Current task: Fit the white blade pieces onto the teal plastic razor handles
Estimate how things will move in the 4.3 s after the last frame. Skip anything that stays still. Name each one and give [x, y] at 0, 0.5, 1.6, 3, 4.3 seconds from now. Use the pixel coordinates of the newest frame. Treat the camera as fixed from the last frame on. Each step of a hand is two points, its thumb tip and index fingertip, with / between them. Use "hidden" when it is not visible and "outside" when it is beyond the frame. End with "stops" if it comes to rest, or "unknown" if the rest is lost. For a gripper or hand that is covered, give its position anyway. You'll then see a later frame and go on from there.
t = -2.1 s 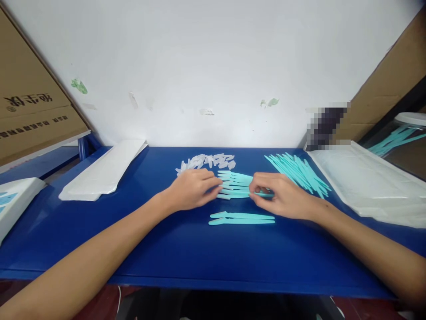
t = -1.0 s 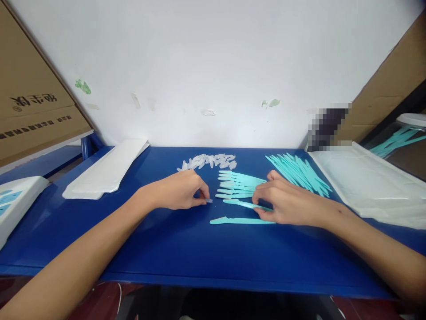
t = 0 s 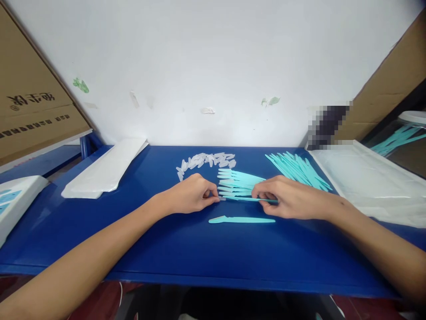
teal razor handle: [250, 199] [251, 199] [244, 192] [246, 195] hidden
teal razor handle: [242, 220] [242, 220] [242, 220] [247, 185] hidden
left hand: [220, 202]/[217, 204] [219, 201]/[214, 204] [223, 196]/[219, 194] [202, 180]/[201, 184] [223, 188]/[223, 184]
right hand: [267, 205]/[268, 209] [267, 204]/[264, 208] [251, 192]/[245, 194] [250, 186]/[248, 185] [250, 187]/[248, 179]

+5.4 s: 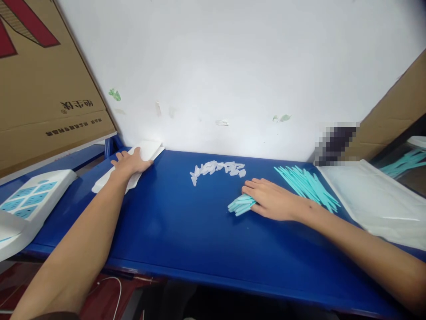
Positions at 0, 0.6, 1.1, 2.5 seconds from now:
bunch of assembled teal razors: [250, 202] [249, 205] [252, 191] [237, 202]
white padded envelope: [131, 166] [216, 135] [207, 158] [207, 166]
left hand: [159, 157]/[146, 151] [206, 159]/[201, 127] [201, 141]/[216, 154] [200, 153]/[214, 160]
right hand: [251, 203]/[245, 200] [253, 213]/[255, 210] [249, 203]/[248, 197] [243, 204]/[247, 206]

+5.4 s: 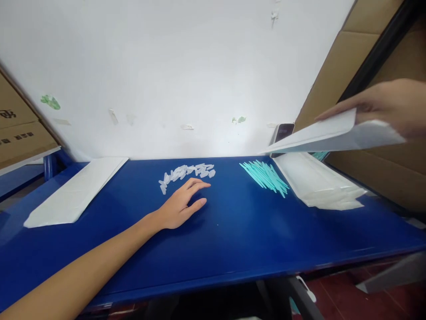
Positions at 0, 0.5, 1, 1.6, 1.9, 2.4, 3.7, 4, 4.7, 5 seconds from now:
white padded envelope: [336, 134] [316, 181] stops
pile of teal razor handles: [265, 176] [265, 176] [265, 176] [257, 177] [252, 179] stops
left hand: [206, 200]/[212, 186] [207, 205]/[211, 205] [206, 206]/[212, 205] [207, 207]/[212, 205] [206, 206]/[212, 205] [257, 202]/[250, 182] [204, 215]/[215, 204] [205, 214]/[214, 203] [206, 217]/[216, 202] [206, 218]/[215, 203]
right hand: [338, 125]/[321, 128] [301, 167]/[304, 165] [256, 169]/[269, 170] [242, 173]/[259, 176] [241, 168]/[252, 167] [247, 177]/[247, 164] [224, 198]/[228, 200] [224, 202]/[227, 199] [225, 198]/[222, 200] [243, 179]/[243, 176]

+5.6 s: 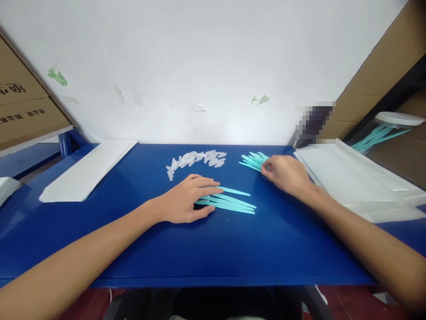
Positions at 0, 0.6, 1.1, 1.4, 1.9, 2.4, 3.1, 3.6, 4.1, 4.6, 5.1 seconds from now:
teal razor handle: [267, 166] [237, 183] [227, 190] stops
teal razor handle: hidden hidden hidden [265, 169] [242, 182] [233, 186] [233, 186] [233, 186] [233, 186] [233, 186] hidden
teal razor handle: hidden hidden hidden hidden hidden hidden [253, 168] [237, 184] [234, 183] stops
teal razor handle: hidden hidden hidden hidden hidden hidden hidden hidden hidden [259, 170] [239, 182]
left hand: [214, 209]/[226, 192] [206, 180]/[211, 181] [216, 200]/[222, 184] [214, 196]/[219, 183] [214, 193]/[219, 174] [215, 195]/[220, 180] [215, 192]/[218, 170] [215, 194]/[219, 175] [215, 194]/[217, 176] [214, 193]/[217, 177] [216, 197]/[220, 174]
right hand: [265, 168]/[265, 172] [240, 179]/[241, 183] [255, 168]/[259, 170] [260, 170]/[259, 170] [240, 183]/[236, 181] [250, 172]/[249, 170] [259, 171]/[259, 174] [241, 185]/[237, 187] [268, 170]/[274, 166] [254, 169]/[254, 174] [242, 184]/[235, 181]

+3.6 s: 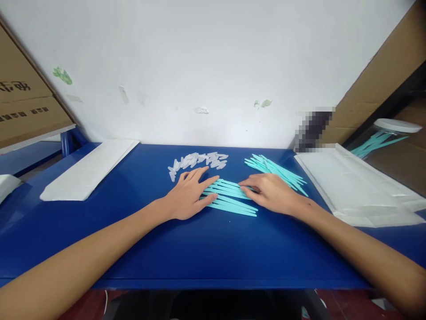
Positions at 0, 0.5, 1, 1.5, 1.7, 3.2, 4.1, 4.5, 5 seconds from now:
teal razor handle: hidden hidden [261, 173] [241, 184] [237, 183] stops
left hand: [217, 196]/[220, 177] [217, 195]/[219, 178] [216, 194]/[219, 179] [218, 198]/[221, 176] [219, 206]/[222, 178] [210, 181]/[217, 178] [206, 172]/[212, 176] stops
right hand: [243, 188]/[238, 189] [269, 173]/[275, 169] [255, 172]/[255, 177] [243, 186]/[236, 183] [240, 190]/[229, 180] [236, 204]/[223, 196] [235, 201]/[224, 189] [235, 202]/[224, 186] [235, 201]/[226, 180]

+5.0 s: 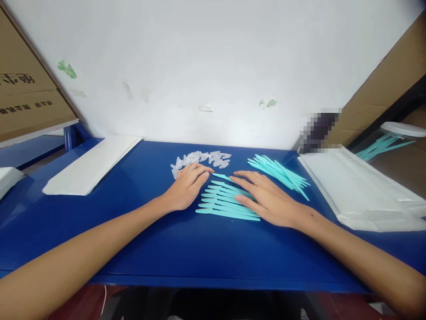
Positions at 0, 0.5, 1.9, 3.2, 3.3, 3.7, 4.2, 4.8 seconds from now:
teal razor handle: hidden [273, 169] [239, 182] stops
left hand: [208, 172]/[215, 174] [209, 173]/[215, 174] [210, 175]/[216, 175] [211, 176]/[216, 175] [211, 177]/[215, 177] [217, 187]/[220, 179] [210, 180]/[214, 174] [204, 178]/[210, 174]
right hand: [238, 200]/[229, 179] [265, 169]/[267, 166] [241, 183]/[236, 183] [241, 188]/[235, 190] [237, 202]/[229, 203] [233, 224]/[221, 213] [233, 219]/[220, 203] [233, 219]/[220, 203]

